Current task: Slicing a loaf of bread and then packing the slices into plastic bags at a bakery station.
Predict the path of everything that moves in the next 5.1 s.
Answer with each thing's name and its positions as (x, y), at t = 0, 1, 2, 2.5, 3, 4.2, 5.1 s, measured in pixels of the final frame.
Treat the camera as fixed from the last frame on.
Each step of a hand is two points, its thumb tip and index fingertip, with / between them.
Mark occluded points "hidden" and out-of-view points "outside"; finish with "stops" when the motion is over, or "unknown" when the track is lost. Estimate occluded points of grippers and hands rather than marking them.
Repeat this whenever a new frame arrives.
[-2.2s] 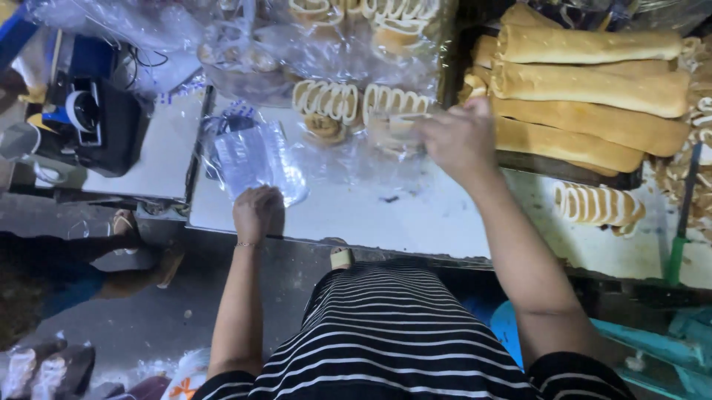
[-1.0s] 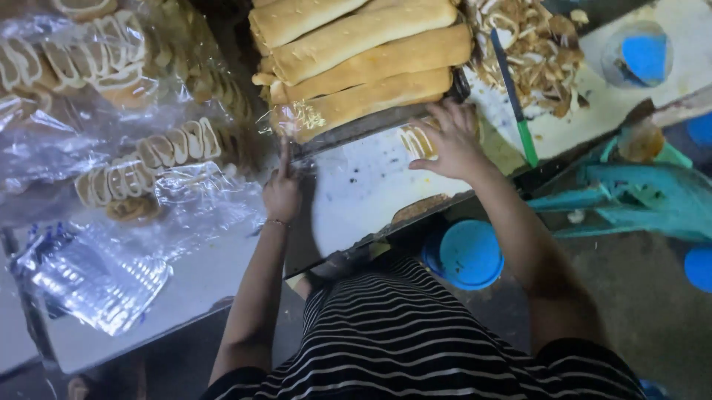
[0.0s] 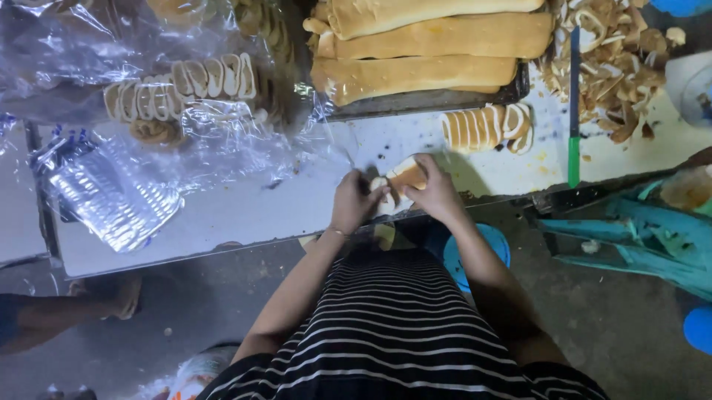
clear plastic bag: (317, 131) (317, 131) (330, 111) (392, 163) (413, 149) (399, 149) (310, 159)
row of bread slices: (398, 184) (408, 179) (397, 182) (392, 196) (403, 175) (397, 157) (315, 161)
left hand: (391, 190)/(370, 184) (365, 207)/(371, 195) (327, 165)/(337, 155) (383, 176)/(395, 158) (374, 179)/(369, 173) (371, 145)/(392, 136) (276, 166)/(276, 159)
right hand: (400, 195)/(410, 158) (435, 171)/(444, 158) (393, 210)/(392, 172) (391, 223)/(387, 181) (385, 196)/(386, 176) (506, 122)/(529, 120) (322, 143)/(339, 105)

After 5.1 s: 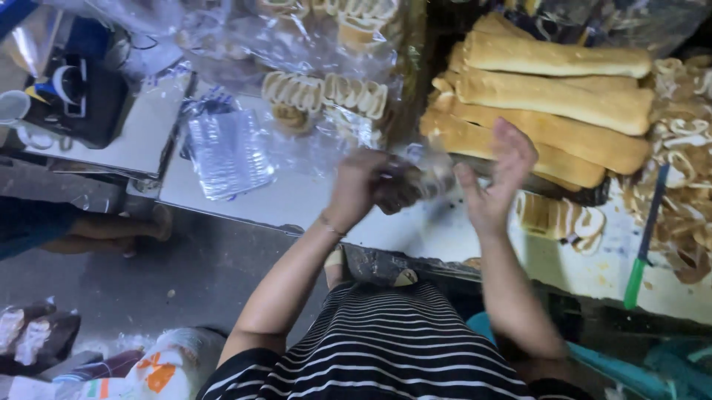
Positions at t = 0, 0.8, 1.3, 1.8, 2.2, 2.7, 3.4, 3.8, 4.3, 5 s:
clear plastic bag: (421, 180) (288, 90) stops
row of bread slices: (423, 183) (287, 77) (289, 83) stops
clear plastic bag: hidden (222, 138) (295, 163) (455, 222) (474, 217) (432, 146) (432, 146) (432, 146) (432, 146) (424, 148)
row of bread slices: (545, 216) (545, 216) (545, 216) (545, 216) (545, 216) (541, 212) (467, 242) (479, 239) (470, 234) (460, 235)
left hand: (390, 175)/(393, 169) (252, 143)/(246, 142) (297, 156)/(285, 168) (463, 200)/(465, 204) (448, 201)/(456, 202) (468, 228)/(463, 228) (460, 256)/(477, 212) (472, 258)/(473, 210) (436, 233)/(446, 226) (427, 193)/(427, 190)
right hand: (438, 171)/(464, 148) (276, 118)/(276, 89) (296, 172)/(285, 137) (468, 210)/(465, 212) (498, 232)/(505, 240) (528, 229)/(536, 200) (467, 237)/(482, 235) (487, 237)/(501, 237) (500, 235)/(512, 229) (447, 243)/(466, 214)

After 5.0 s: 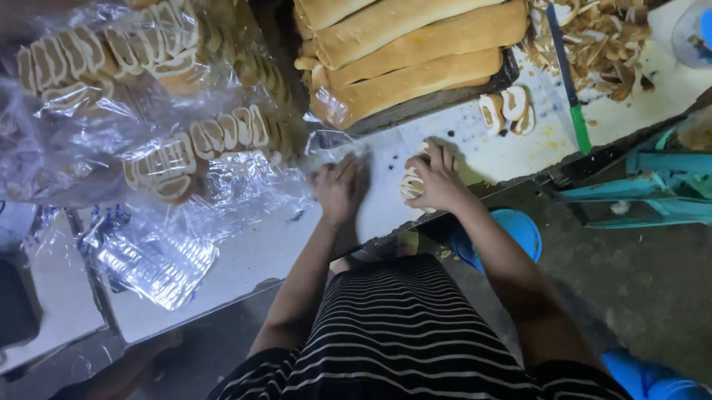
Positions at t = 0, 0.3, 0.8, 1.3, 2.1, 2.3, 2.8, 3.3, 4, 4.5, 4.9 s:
clear plastic bag: (332, 131) (402, 130) (399, 144) (406, 157) (395, 180) (402, 179) (436, 168) (422, 169) (369, 188) (215, 155) (221, 135)
row of bread slices: (416, 183) (436, 207) (417, 200) (408, 171) (400, 165) (402, 167) (433, 169) (421, 170) (371, 188) (202, 142) (216, 121)
single bread slice: (514, 103) (514, 103) (514, 103) (514, 103) (514, 103) (514, 103) (514, 103) (526, 90) (379, 121) (225, 155) (227, 152)
left hand: (362, 169)/(361, 166) (391, 155)/(398, 152) (398, 184)/(417, 157) (381, 180)/(373, 172) (379, 223)/(373, 221) (390, 211)/(391, 205) (402, 166)/(420, 161) (386, 173)/(398, 157) (360, 192)/(363, 185) (211, 175)/(212, 174) (222, 176)/(223, 178)
right hand: (408, 202)/(408, 166) (444, 233)/(425, 193) (429, 217)/(402, 192) (401, 197)/(403, 168) (394, 189)/(400, 172) (429, 201)/(433, 194) (459, 171)/(467, 163) (529, 93)/(544, 76) (387, 185)/(391, 184) (243, 163)/(243, 166) (255, 170)/(248, 167)

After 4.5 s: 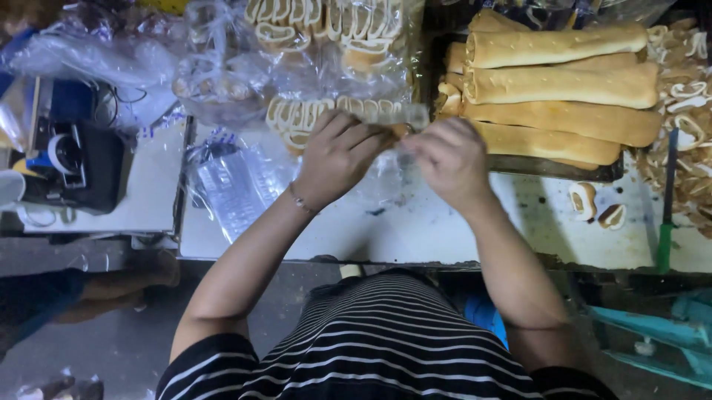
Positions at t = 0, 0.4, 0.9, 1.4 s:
clear plastic bag: (389, 128) (369, 117) stops
row of bread slices: (384, 113) (371, 104) stops
single bread slice: (398, 131) (365, 133) stops
left hand: (388, 141)/(387, 141) (355, 150)/(354, 152) (360, 157)/(365, 155) (363, 169)/(366, 155)
right hand: (409, 144)/(407, 147) (381, 158)/(376, 152) (348, 130)/(346, 106) (434, 143)/(428, 138)

